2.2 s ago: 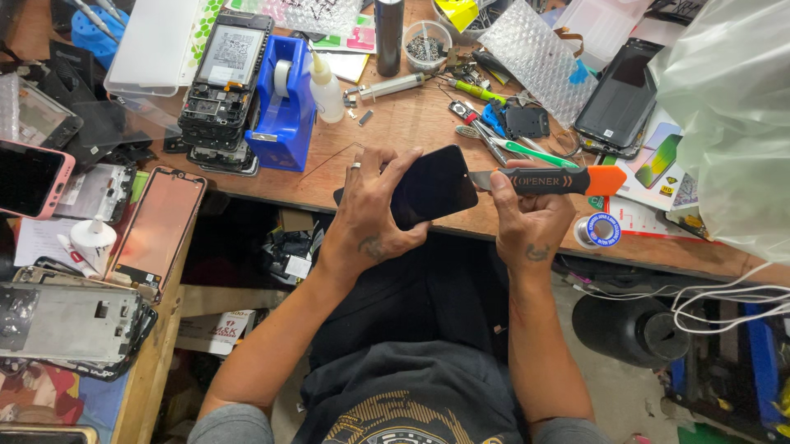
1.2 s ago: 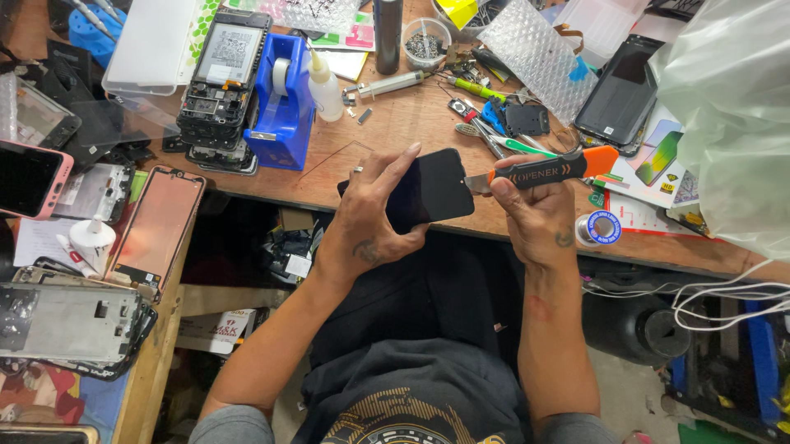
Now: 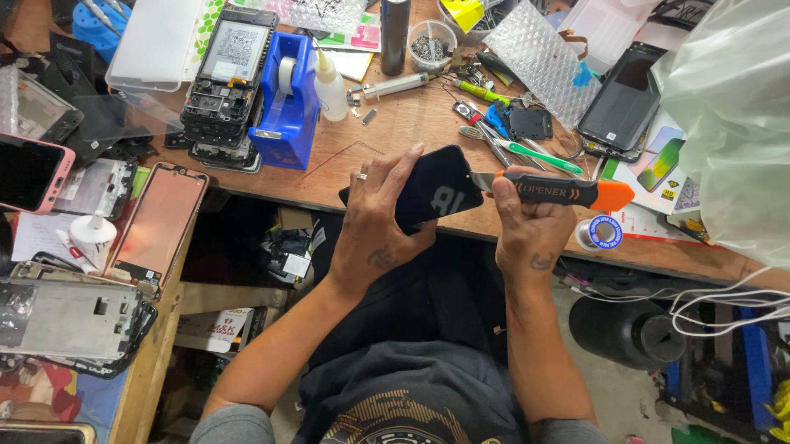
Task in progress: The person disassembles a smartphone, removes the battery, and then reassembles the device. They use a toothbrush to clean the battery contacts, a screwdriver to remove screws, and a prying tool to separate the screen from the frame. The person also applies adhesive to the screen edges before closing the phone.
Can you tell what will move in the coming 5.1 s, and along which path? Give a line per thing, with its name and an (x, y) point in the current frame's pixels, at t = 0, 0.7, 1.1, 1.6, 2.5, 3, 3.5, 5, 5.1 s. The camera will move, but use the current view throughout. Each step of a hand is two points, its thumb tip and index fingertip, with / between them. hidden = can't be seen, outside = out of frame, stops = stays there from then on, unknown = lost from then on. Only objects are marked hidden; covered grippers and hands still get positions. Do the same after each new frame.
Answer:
black smartphone: (416, 191) (422, 198) (424, 198) (429, 188) (386, 184) (375, 174) (371, 170) stops
black and orange opener pry tool: (554, 190) (552, 178) (558, 179) (570, 174) (479, 153) (457, 157) stops
translucent squeeze bottle with yellow nozzle: (331, 90) (331, 90) (331, 90) (331, 90) (331, 90) (331, 90) (331, 90) (398, 61) (452, 103)
left hand: (428, 219)/(415, 143) (439, 229)/(425, 151) (436, 229)/(428, 149) (442, 221)/(438, 137) (414, 209)/(399, 130) (397, 204)/(393, 132) (394, 197)/(390, 129) (402, 196)/(386, 135) (403, 193)/(387, 133)
right hand: (499, 180)/(510, 170) (504, 178)/(511, 164) (508, 185)/(515, 167) (521, 171)/(526, 157) (492, 153)/(453, 158) (467, 107)/(478, 83) (363, 33)/outside (382, 96)/(396, 40) (431, 124)/(458, 64)

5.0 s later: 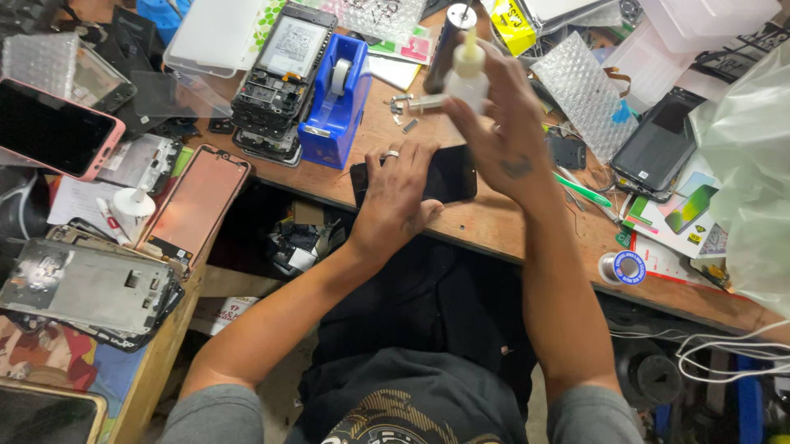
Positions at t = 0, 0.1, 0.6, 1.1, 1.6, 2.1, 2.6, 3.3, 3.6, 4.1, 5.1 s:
black smartphone: (417, 176) (418, 178) (421, 179) (421, 178) (421, 177) (421, 176) (420, 179) (416, 180) (417, 179) (421, 183) (422, 195)
black and orange opener pry tool: (508, 180) (508, 180) (508, 180) (508, 180) (508, 180) (508, 180) (508, 180) (508, 180) (508, 180) (520, 184) (529, 202)
translucent squeeze bottle with yellow nozzle: (465, 80) (510, 127) (540, 178) (545, 177) (554, 178) (554, 183) (527, 112) (468, 116) stops
left hand: (441, 209)/(436, 148) (442, 206)/(439, 146) (441, 203)/(444, 147) (441, 203)/(446, 148) (440, 202)/(446, 147) (439, 202)/(444, 147) (439, 206)/(441, 150) (438, 208)/(441, 148) (439, 207)/(440, 146) (442, 215)/(442, 150) (445, 231)/(444, 162)
right hand: (448, 113)/(471, 62) (490, 145)/(526, 92) (517, 194)/(545, 154) (519, 191)/(547, 152) (529, 191)/(556, 154) (529, 195)/(559, 160) (528, 116)/(535, 90) (454, 124)/(474, 95) (476, 135)/(501, 95) (511, 199)/(507, 166) (510, 216)/(512, 181)

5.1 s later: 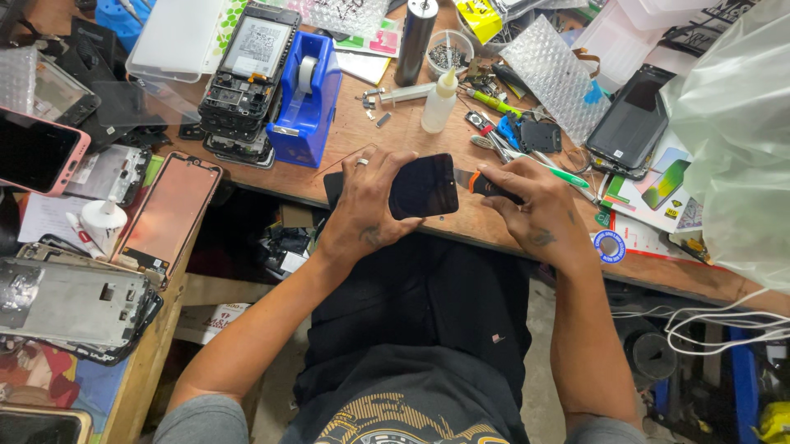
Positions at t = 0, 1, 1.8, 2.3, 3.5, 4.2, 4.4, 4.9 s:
right hand: (483, 204)/(482, 169) (485, 199)/(480, 169) (483, 203)/(478, 170) (482, 202)/(479, 171) (468, 199)/(475, 172) stops

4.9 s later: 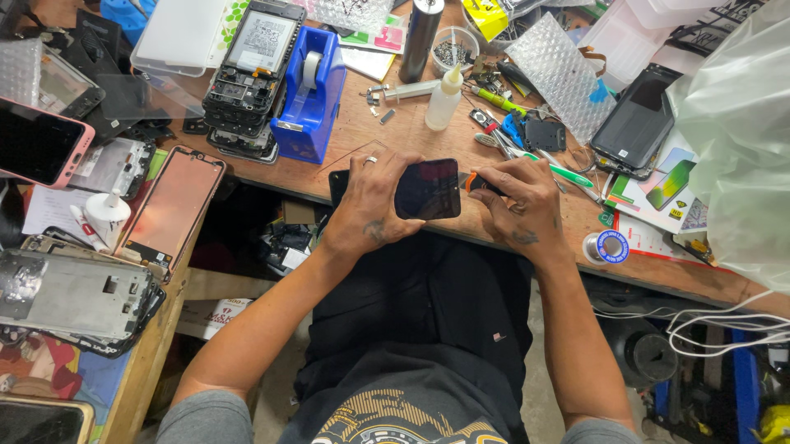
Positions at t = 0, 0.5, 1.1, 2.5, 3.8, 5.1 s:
black smartphone: (399, 191) (398, 189) (407, 188) (425, 154) stops
black and orange opener pry tool: (496, 186) (497, 186) (508, 199) (510, 185) (497, 175) (502, 176)
left hand: (421, 227)/(417, 158) (421, 226)/(418, 156) (429, 218)/(438, 160) (466, 154)/(464, 151) (464, 147)/(461, 144) (456, 156)/(461, 148)
right hand: (473, 196)/(479, 169) (474, 194)/(480, 171) (488, 203)/(498, 181) (493, 188)/(501, 173) (492, 175)/(494, 166) (494, 174)/(495, 165)

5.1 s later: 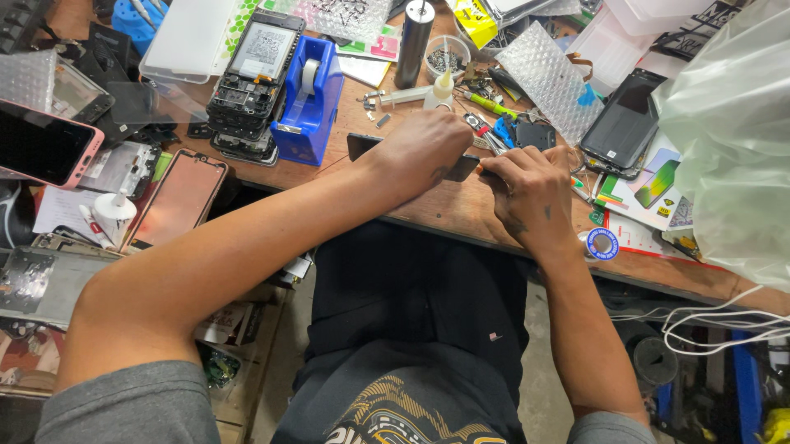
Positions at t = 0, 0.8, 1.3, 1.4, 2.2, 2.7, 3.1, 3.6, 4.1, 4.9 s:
black and orange opener pry tool: (490, 176) (487, 174) (486, 176) (486, 175) (482, 176) (504, 168) (498, 168) (493, 169) (526, 190) (572, 222)
left hand: (446, 159)/(451, 151) (441, 157)/(445, 151) (452, 162)/(463, 146) (453, 164)/(462, 151) (464, 164)/(470, 146) (463, 156)/(468, 143) (464, 160)/(474, 142) (459, 167)/(464, 155) (449, 162)/(455, 156) (455, 153)/(458, 148)
right hand: (483, 175)/(483, 166) (483, 171)/(483, 167) (482, 172)/(482, 168) (482, 171)/(482, 168) (481, 176)/(481, 173) (492, 177)/(500, 162) (496, 171)/(495, 166) (495, 172)/(493, 169) (511, 200)/(525, 167) (568, 223)/(545, 196)

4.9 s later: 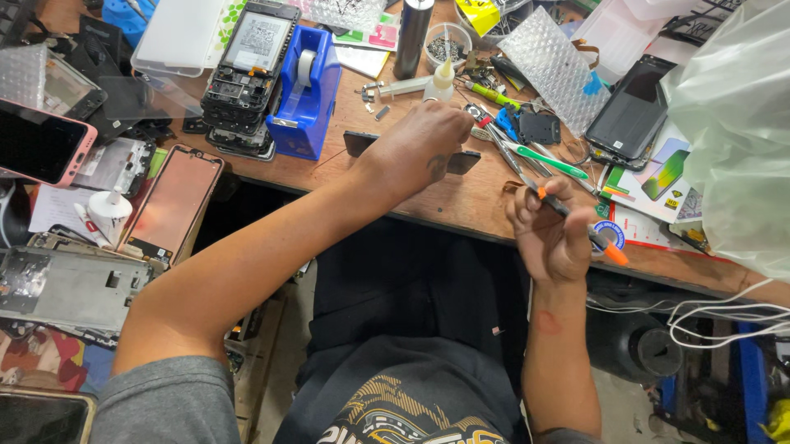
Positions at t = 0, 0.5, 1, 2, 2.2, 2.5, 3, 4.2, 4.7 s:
black and orange opener pry tool: (571, 217) (540, 220) (511, 209) (510, 204) (510, 202) (498, 211) (493, 211) (480, 213) (488, 199)
left hand: (452, 146)/(455, 141) (450, 152)/(452, 150) (448, 156)/(453, 151) (447, 156)/(453, 149) (445, 156)/(451, 151) (449, 156)/(455, 147) (447, 151)/(452, 142) (450, 163)/(452, 152) (446, 166)/(452, 155)
right hand: (567, 218)/(544, 190) (491, 195)/(502, 171) (476, 187)/(484, 173) (473, 182)/(480, 168) (476, 180)/(481, 168) (471, 179)/(478, 175) (470, 176)/(474, 174) (467, 182)/(467, 176) (468, 173)/(471, 164)

